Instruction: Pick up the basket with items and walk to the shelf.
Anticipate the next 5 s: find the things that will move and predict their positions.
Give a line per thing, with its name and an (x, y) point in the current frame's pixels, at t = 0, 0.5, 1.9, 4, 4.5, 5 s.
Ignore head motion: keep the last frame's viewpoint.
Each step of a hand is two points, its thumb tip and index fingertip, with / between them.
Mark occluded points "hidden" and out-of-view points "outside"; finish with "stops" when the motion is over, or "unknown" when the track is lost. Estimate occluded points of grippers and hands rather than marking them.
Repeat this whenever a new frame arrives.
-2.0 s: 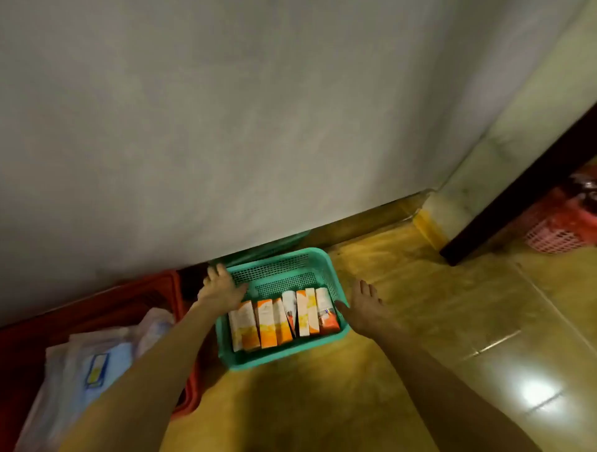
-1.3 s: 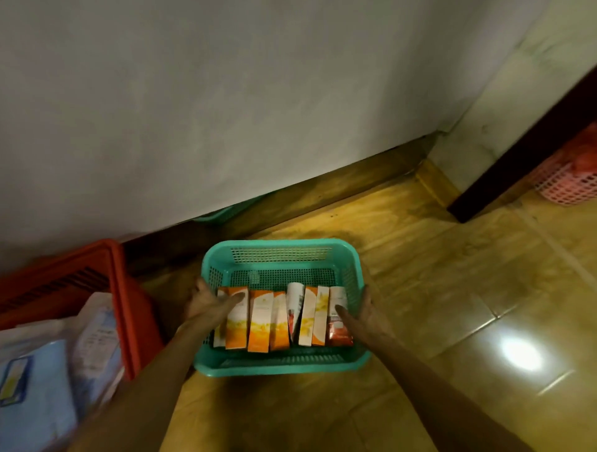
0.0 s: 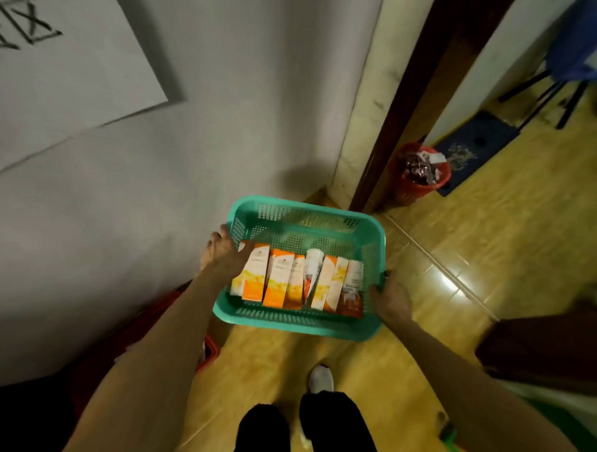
green plastic basket: (301, 267) (365, 368) hidden hidden outside outside
left hand: (254, 240)/(227, 230) (313, 293)/(286, 269) outside unknown
right hand: (373, 285)/(382, 277) (456, 419)/(473, 422) unknown

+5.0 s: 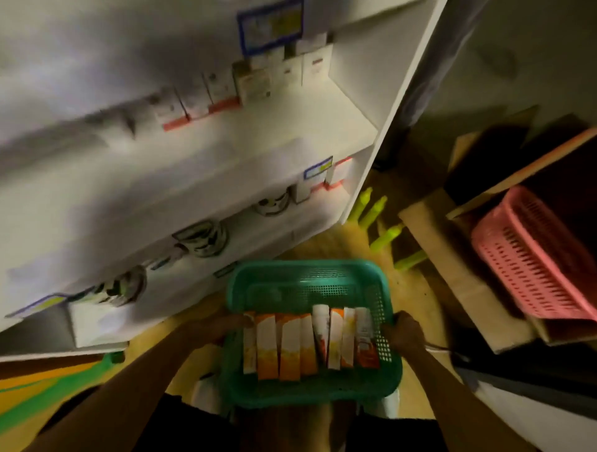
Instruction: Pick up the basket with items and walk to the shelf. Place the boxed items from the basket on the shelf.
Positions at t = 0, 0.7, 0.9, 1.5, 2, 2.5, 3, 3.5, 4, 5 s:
green plastic basket: (312, 334) (273, 393) (279, 358) (282, 338) stops
orange and white box: (267, 347) (267, 347) (267, 347) (267, 347) (260, 339) (256, 352) (190, 334) outside hidden outside
orange and white box: (290, 349) (290, 349) (290, 349) (290, 349) (281, 340) (282, 344) (265, 308) (151, 281) outside outside
left hand: (260, 326)/(255, 311) (230, 363)/(230, 352) (232, 340)/(237, 323) (271, 321)/(262, 297) (260, 338)/(259, 309) (257, 350)/(258, 325) (191, 327)/(193, 293) outside unknown
right hand: (383, 324)/(393, 327) (348, 357)/(351, 357) (344, 341)/(350, 336) (281, 336)/(291, 315) (277, 339)/(282, 314) (280, 348)/(282, 333) (258, 329)/(268, 311) (114, 307)/(138, 255) unknown

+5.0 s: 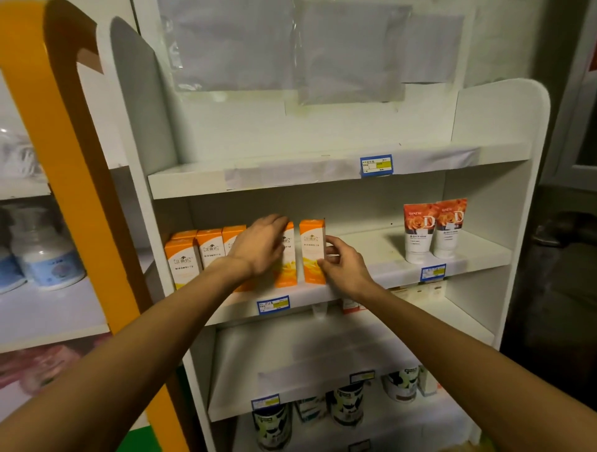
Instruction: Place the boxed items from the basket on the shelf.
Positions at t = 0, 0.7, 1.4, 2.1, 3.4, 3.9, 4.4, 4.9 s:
orange and white box: (286, 255) (274, 254) (275, 250) (269, 248) stops
orange and white box: (313, 252) (300, 253) (300, 264) stops
orange and white box: outside outside outside outside outside outside outside (354, 393)
orange and white box: outside outside outside outside outside outside outside (388, 385)
left hand: (283, 242)/(287, 213) (267, 239)/(269, 225) (271, 231)/(269, 203) (373, 449)/(379, 432) outside outside outside (362, 380)/(350, 350)
right hand: (319, 258)/(323, 237) (308, 260)/(310, 239) (314, 264)/(326, 242) (425, 441)/(420, 423) outside outside outside (386, 366)/(403, 351)

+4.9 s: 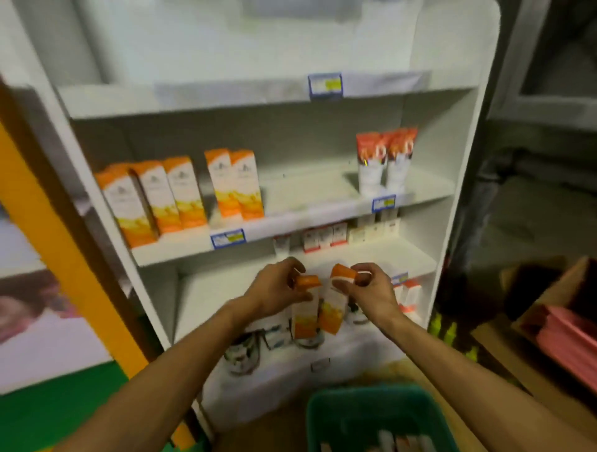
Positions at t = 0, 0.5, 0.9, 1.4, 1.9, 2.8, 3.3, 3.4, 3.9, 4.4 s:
orange and white box: (305, 307) (243, 165) (277, 167) (280, 169) (280, 169) hidden hidden hidden hidden hidden
orange and white box: (336, 298) (293, 172) (301, 166) (299, 167) (305, 167) stops
orange and white box: outside outside outside outside outside outside outside outside outside (332, 421)
red and white tube: (388, 451) (388, 451) (388, 451) (388, 451) (388, 451) (388, 451) (388, 451) outside outside (373, 437)
left hand: (313, 296)/(304, 272) (250, 150)/(238, 128) (282, 146)/(277, 137) (277, 156)/(274, 149) (281, 166)/(276, 129) (347, 391)/(344, 362) (342, 444)/(336, 414) (341, 446)/(333, 415) (342, 448)/(336, 438) (336, 416)/(324, 395)
right hand: (335, 283)/(351, 270) (294, 157)/(307, 139) (304, 153)/(311, 135) (305, 153)/(310, 133) (306, 164)/(318, 136) (384, 404)/(388, 383) outside/(392, 442) outside/(390, 442) outside/(386, 449) (379, 424)/(379, 426)

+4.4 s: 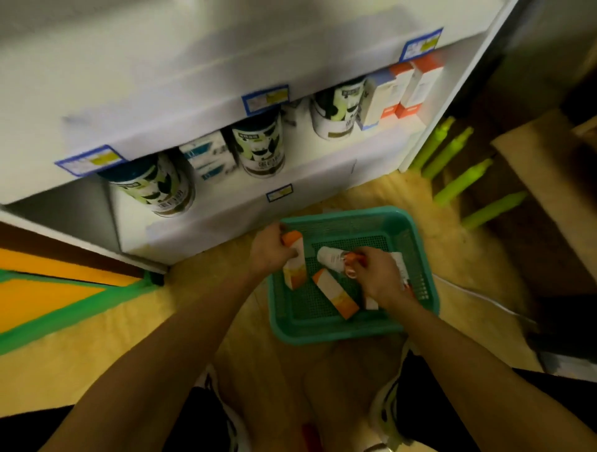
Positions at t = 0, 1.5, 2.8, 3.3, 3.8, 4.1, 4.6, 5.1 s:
orange and white box: (335, 293) (335, 293) (335, 293) (335, 293) (335, 293) (335, 293) (337, 295) (322, 287)
orange and white box: (370, 299) (370, 299) (370, 299) (370, 299) (370, 299) (370, 299) (368, 273) (348, 281)

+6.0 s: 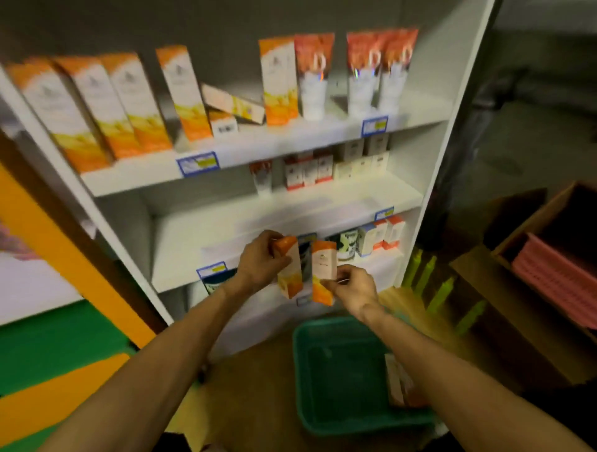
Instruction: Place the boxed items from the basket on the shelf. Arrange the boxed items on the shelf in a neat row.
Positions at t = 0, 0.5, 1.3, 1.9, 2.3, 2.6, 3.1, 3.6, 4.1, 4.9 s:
orange and white box: (184, 93) (184, 93) (161, 61) hidden hidden hidden hidden hidden hidden hidden
orange and white box: (288, 267) (231, 118) (210, 96) (200, 78) (205, 92) stops
orange and white box: (324, 272) (270, 127) (234, 88) stops
orange and white box: (395, 380) (395, 380) (395, 380) (395, 380) (395, 380) (395, 380) (395, 380) (386, 370) (362, 366) (328, 246)
red and white tube: (410, 385) (410, 385) (410, 385) (410, 385) (410, 385) (410, 385) (410, 385) (400, 369) (390, 378) (375, 285)
left hand: (290, 258)/(282, 240) (229, 100)/(214, 68) (201, 80)/(188, 36) (236, 110)/(215, 44) (307, 210)/(297, 163) (334, 270)/(328, 230) (364, 344)/(355, 313) (392, 367)/(381, 373) (365, 366)/(361, 367) (331, 251)/(330, 242)
right hand: (321, 282)/(329, 275) (270, 145)/(283, 134) (242, 106)/(250, 90) (280, 136)/(287, 125) (339, 209)/(350, 198) (364, 265)/(374, 259) (399, 339)/(403, 338) (400, 366)/(405, 368) (384, 375)/(397, 379) (378, 287)/(384, 286)

